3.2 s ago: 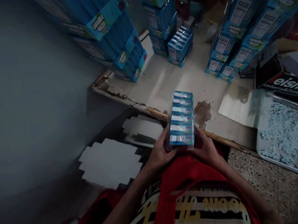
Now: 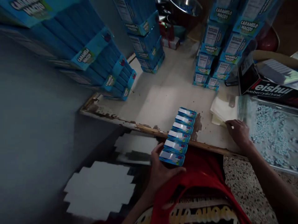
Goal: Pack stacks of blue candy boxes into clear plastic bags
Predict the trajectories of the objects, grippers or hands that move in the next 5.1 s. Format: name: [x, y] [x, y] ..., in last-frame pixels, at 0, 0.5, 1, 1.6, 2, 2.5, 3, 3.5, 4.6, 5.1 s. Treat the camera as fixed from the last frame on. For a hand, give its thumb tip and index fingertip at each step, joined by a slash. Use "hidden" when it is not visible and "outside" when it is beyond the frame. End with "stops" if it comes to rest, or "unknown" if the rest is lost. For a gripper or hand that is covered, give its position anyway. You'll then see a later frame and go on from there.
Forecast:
clear plastic bag: [226, 109] [212, 100] [180, 100] [183, 100] [186, 104] [181, 91] [191, 92] [194, 89] [189, 101] [178, 128]
white paper sheet: [223, 112] [209, 122] [211, 119] stops
left hand: [181, 164]/[165, 147] [173, 164]/[173, 144] [171, 113]/[170, 107] [173, 109]/[172, 113] [175, 119]/[175, 120] [167, 114]/[168, 117] [172, 113]/[175, 116] [171, 117]/[172, 118] [173, 123]/[171, 126] [166, 161]/[165, 164]
right hand: [228, 123]/[226, 124] [209, 106]/[211, 109] [183, 112]/[183, 113] [185, 113]/[186, 112] [195, 122]/[195, 125] [193, 120]/[192, 123] [201, 120]/[200, 125] [195, 128]/[193, 128] [195, 126]/[193, 127] [197, 160]/[195, 165]

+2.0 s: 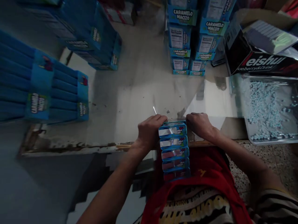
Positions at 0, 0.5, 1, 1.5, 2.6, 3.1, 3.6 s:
tray of blue candy boxes: [175, 150] [173, 151] [178, 152] [177, 152] [179, 143] [173, 151] [176, 147]
clear plastic bag: [172, 103] [162, 93] [176, 91] [178, 88] [176, 99] [170, 137] [178, 150]
left hand: [165, 122]/[165, 124] [151, 126]/[154, 129] [157, 123]/[163, 126] [158, 129]/[160, 133] [163, 127]/[163, 130] [168, 173]/[169, 174] [177, 191]/[161, 162]
right hand: [188, 120]/[189, 122] [187, 124]/[186, 127] [196, 122]/[196, 127] [192, 134]/[190, 135] [190, 124]/[188, 126] [201, 163]/[200, 168] [203, 180]/[202, 159]

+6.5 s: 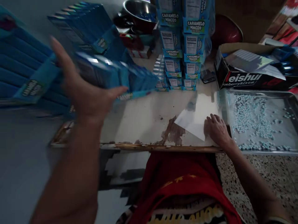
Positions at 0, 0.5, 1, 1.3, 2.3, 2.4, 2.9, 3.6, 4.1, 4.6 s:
tray of blue candy boxes: [116, 76] [149, 144] [153, 145] [163, 157] [156, 156] stops
clear plastic bag: [200, 115] [200, 115] [194, 114] [195, 114] [195, 118] [195, 118] [172, 108] [165, 111] [164, 108] [165, 107]
left hand: [134, 89]/[47, 40] [164, 159]/[121, 158] [148, 164]/[152, 155] [159, 191]/[159, 163] [189, 115]/[189, 116] [189, 112]/[191, 113] [149, 120]/[150, 126] [139, 134]/[142, 134] [138, 139]/[137, 139] [144, 139]/[142, 137]
right hand: [210, 125]/[207, 120] [214, 125]/[213, 124] [197, 132]/[196, 131] [196, 128]/[204, 130] [190, 124]/[201, 125] [193, 120]/[201, 123] [176, 123]/[178, 126] [169, 133]/[170, 136] [166, 140]/[166, 140] [167, 139]/[164, 137]

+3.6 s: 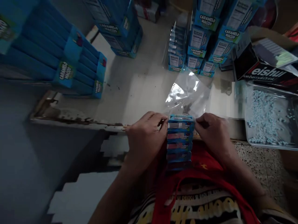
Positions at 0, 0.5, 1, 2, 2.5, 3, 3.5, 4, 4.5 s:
tray of blue candy boxes: [180, 142] [180, 143] [176, 142] [181, 142] [177, 143] [174, 142] stops
clear plastic bag: [187, 96] [189, 93] [186, 92] [189, 94] [183, 90] [173, 86] [169, 87] [166, 83] [159, 83]
left hand: [165, 118]/[167, 119] [163, 123]/[165, 124] [165, 124]/[161, 121] [165, 123]/[165, 123] [159, 127]/[159, 128] unknown
right hand: [196, 121]/[196, 124] [197, 128]/[194, 128] [194, 127]/[189, 124] [197, 125]/[190, 125] [190, 123]/[192, 121] [187, 123]/[184, 123] [187, 123]/[183, 123] [187, 122]/[187, 126] [188, 122]/[188, 128]

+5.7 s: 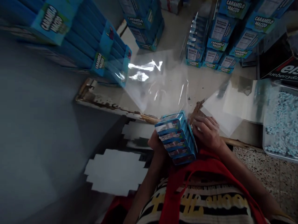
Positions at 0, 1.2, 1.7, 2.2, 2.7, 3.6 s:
tray of blue candy boxes: [176, 138] [177, 139] [183, 139] [202, 143] [202, 140] [191, 137]
clear plastic bag: [156, 84] [163, 86] [178, 84] [226, 98] [221, 99] [209, 94]
right hand: [194, 125]/[193, 126] [190, 122]/[190, 124] [198, 128]/[200, 133] [222, 132]/[226, 137] [223, 62]/[229, 70] [213, 127]/[212, 126]

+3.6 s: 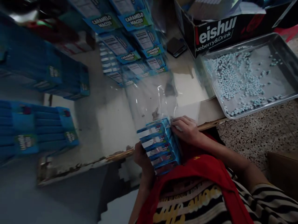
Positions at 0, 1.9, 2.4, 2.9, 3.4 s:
tray of blue candy boxes: [158, 147] [162, 139] [163, 131] [160, 124] [160, 120]
clear plastic bag: [150, 100] [158, 131] [162, 128] [161, 125] [162, 123]
left hand: [150, 143]/[148, 146] [172, 163]/[154, 146] [168, 156]/[139, 140] [163, 152]/[141, 139] [162, 148]/[159, 144]
right hand: [172, 126]/[171, 126] [182, 154]/[169, 134] [174, 155]/[165, 128] [171, 148]/[172, 129] [174, 142]/[174, 133]

